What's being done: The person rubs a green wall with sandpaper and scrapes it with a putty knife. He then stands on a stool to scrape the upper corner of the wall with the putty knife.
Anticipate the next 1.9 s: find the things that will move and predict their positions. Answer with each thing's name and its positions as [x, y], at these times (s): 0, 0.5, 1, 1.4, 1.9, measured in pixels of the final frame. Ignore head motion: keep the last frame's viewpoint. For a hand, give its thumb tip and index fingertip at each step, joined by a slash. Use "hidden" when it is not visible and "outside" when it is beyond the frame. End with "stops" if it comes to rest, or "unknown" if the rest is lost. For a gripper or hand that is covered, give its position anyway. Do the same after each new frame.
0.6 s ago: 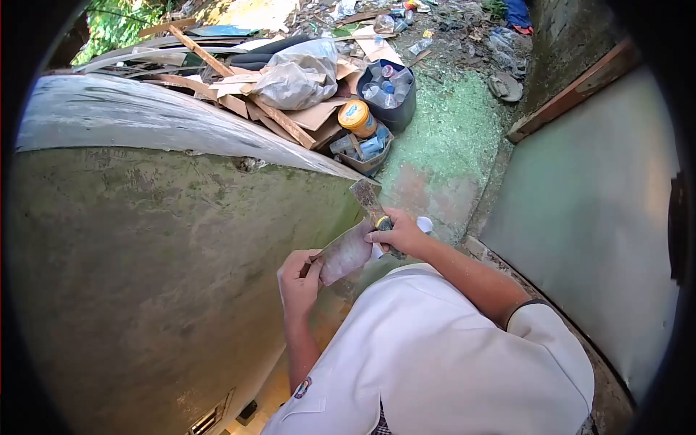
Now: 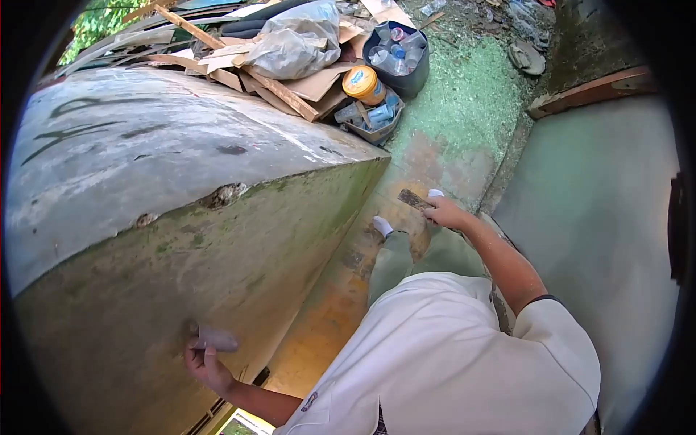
putty knife with black and yellow handle: [416, 201] [399, 186] [369, 177] stops
left hand: [207, 347]/[202, 341] [185, 337]/[186, 337] [227, 291]/[221, 305] [225, 273]/[226, 288] [238, 244]/[243, 259]
right hand: [423, 211]/[424, 212] [395, 189]/[409, 195] [364, 178]/[375, 186] stops

